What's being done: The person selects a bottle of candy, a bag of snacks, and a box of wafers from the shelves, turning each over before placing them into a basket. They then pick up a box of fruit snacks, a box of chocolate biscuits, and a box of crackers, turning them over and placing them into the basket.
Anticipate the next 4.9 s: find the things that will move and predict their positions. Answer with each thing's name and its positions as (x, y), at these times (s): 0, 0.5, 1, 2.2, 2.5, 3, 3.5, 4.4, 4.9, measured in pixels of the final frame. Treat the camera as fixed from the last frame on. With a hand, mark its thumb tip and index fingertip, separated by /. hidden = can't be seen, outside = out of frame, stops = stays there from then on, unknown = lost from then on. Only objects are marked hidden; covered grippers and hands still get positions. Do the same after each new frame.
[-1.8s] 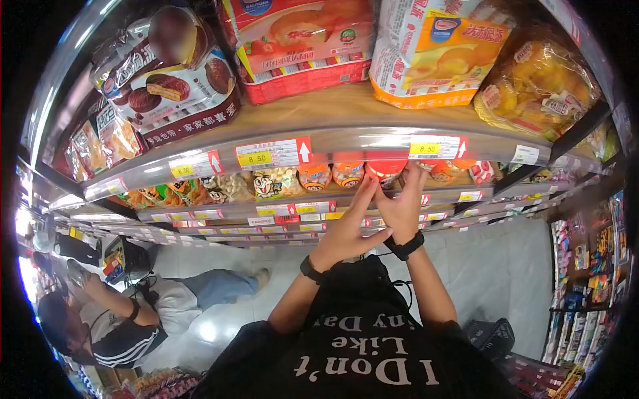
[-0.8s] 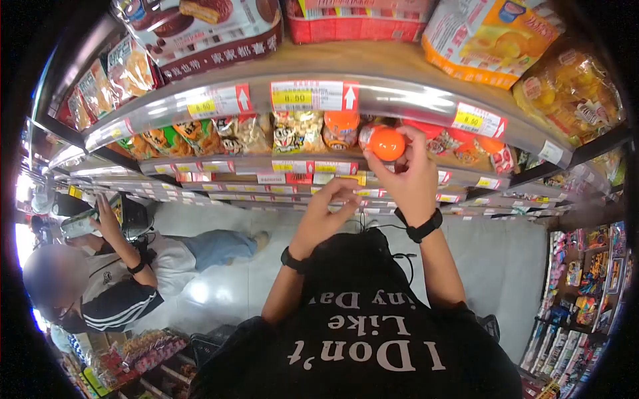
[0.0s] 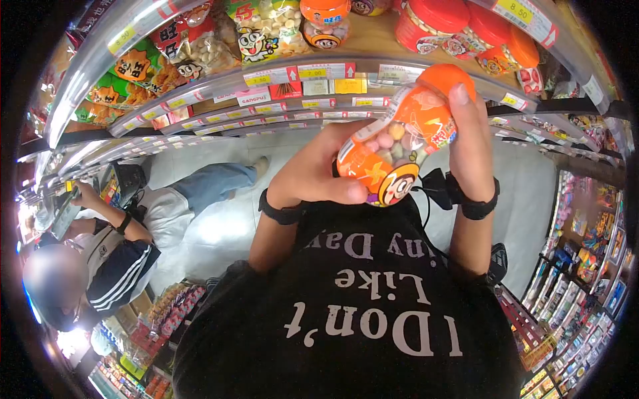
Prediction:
left hand: (363, 192)/(396, 138) (283, 188)/(341, 138) (345, 141)/(391, 127) unknown
right hand: (452, 82)/(419, 75) (430, 143)/(377, 78) (394, 173)/(390, 67) unknown

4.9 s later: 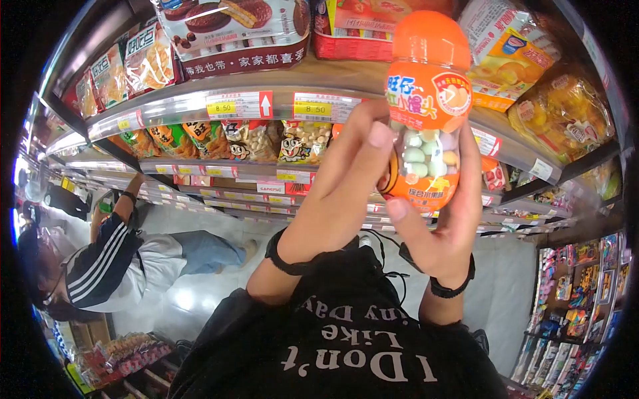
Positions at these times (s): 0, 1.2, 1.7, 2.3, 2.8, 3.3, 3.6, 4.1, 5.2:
orange candy bottle: (425, 115) (421, 187) (384, 157) (380, 152) (380, 150) stops
left hand: (393, 129)/(403, 105) (380, 218)/(394, 191) (378, 194)/(366, 159) (384, 186)/(380, 163) (381, 192)/(379, 170) (378, 202)/(380, 170) (381, 198)/(374, 157) (379, 198)/(369, 153) (393, 203)/(375, 160)
right hand: (389, 204)/(453, 111) (390, 231)/(391, 190) (369, 175)/(393, 153) (380, 176)/(397, 146) (372, 195)/(389, 165) (373, 199)/(386, 169) (374, 197)/(390, 166) (374, 198)/(386, 168) (380, 207)/(387, 175)

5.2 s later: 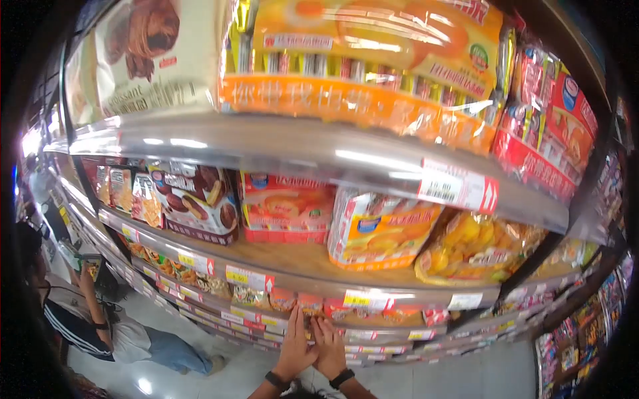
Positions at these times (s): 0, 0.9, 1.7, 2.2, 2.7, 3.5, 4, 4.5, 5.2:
white snack bag with red fruit print: (435, 317) (435, 317) (435, 317) (433, 303) (435, 327) (383, 365) (406, 361) (409, 359) (411, 358)
left hand: (315, 344)/(299, 311) (305, 346)/(299, 319) (310, 346)/(302, 319) (307, 348)/(302, 317) (311, 349)/(306, 320) (379, 372)/(379, 363) (409, 365)/(405, 365) (408, 371)/(408, 367) (411, 363)/(409, 364)
right hand: (310, 346)/(314, 322) (299, 337)/(313, 318) (361, 346)/(373, 333) (426, 310)/(441, 301) (438, 328)/(428, 331) (403, 377)/(409, 369) (416, 370)/(413, 365) (418, 367)/(417, 364) (420, 366)/(417, 359)

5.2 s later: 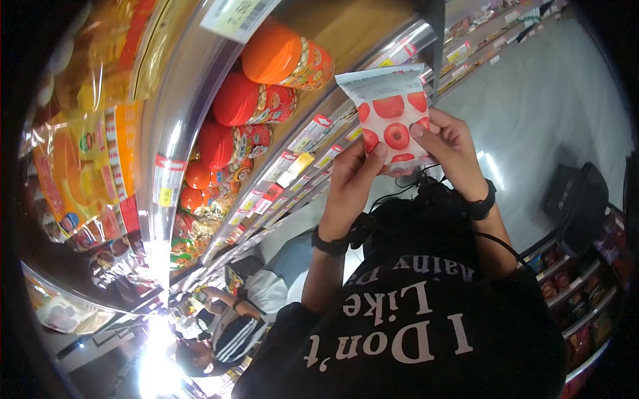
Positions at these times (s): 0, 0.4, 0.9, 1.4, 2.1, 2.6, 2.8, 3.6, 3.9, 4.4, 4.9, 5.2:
white snack bag with red fruit print: (392, 120) (392, 163) (362, 179) (340, 159) (328, 42) (318, 64) hidden hidden hidden hidden hidden hidden
left hand: (382, 144)/(394, 137) (371, 170)/(387, 162) (363, 176)/(370, 166) (369, 199)/(360, 170) (310, 203)/(298, 184) (309, 229)/(305, 218) (296, 240)/(294, 228) (263, 268)/(267, 261) (264, 272)/(268, 265) (278, 284)/(282, 280) (281, 293)/(285, 288) (272, 294)/(277, 290)
right hand: (413, 131)/(403, 118) (392, 187)/(391, 108) (376, 220)/(373, 130) (370, 183)/(344, 129) (347, 23)/(345, 9) (326, 43)/(313, 21) (349, 41)/(352, 31) (359, 156)/(362, 125) (351, 207)/(357, 198) (345, 217)/(338, 203) (304, 224)/(283, 211) (293, 215)/(286, 199)

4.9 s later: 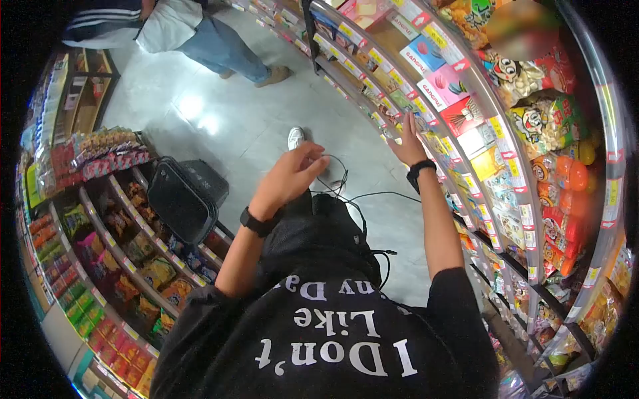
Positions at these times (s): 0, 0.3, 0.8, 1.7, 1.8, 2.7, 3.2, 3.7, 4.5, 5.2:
green and red Nestle wafer box: hidden hidden (396, 105) (504, 193) (512, 212) (526, 256) (515, 254) (513, 270) (479, 268) (465, 268)
left hand: (326, 160)/(321, 152) (291, 123)/(290, 121) (274, 76)/(272, 76) (498, 150)/(536, 93) (514, 165)/(554, 98) (576, 223)/(582, 107) (562, 214)/(567, 99) (553, 242)/(567, 108) (502, 221)/(548, 158) (492, 218)/(537, 150)
right hand: (391, 140)/(408, 111) (390, 114)/(409, 104) (394, 121)/(412, 108) (558, 172)/(549, 147) (569, 187)/(557, 160) (599, 224)/(584, 182) (588, 217)/(578, 183) (589, 229)/(576, 191) (562, 220)/(553, 184) (552, 221)/(543, 186)

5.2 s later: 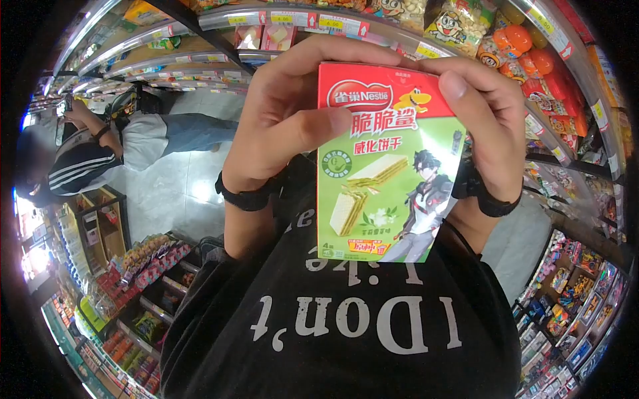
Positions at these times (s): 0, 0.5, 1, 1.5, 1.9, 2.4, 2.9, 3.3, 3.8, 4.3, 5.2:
green and red Nestle wafer box: (387, 164) (381, 175) (376, 178) (379, 171) (377, 163) (371, 138) (357, 114) (333, 96) (343, 105) (361, 86) (357, 81)
left hand: (344, 120)/(379, 54) (344, 119)/(373, 74) (337, 119)/(367, 78) (333, 98)/(371, 59) (336, 88)/(369, 56) (333, 79)/(364, 43) (328, 65)/(328, 14) (308, 112)/(303, 88) (332, 113)/(324, 96) (353, 95)/(346, 83) (353, 95)/(348, 85)
right hand: (439, 83)/(419, 67) (432, 87)/(409, 74) (431, 81)/(403, 66) (435, 68)/(404, 54) (430, 57)/(399, 53) (447, 101)/(388, 32) (407, 102)/(385, 27) (356, 110)/(344, 81) (355, 114)/(356, 102) (375, 99)/(376, 98) (367, 88)/(365, 88)

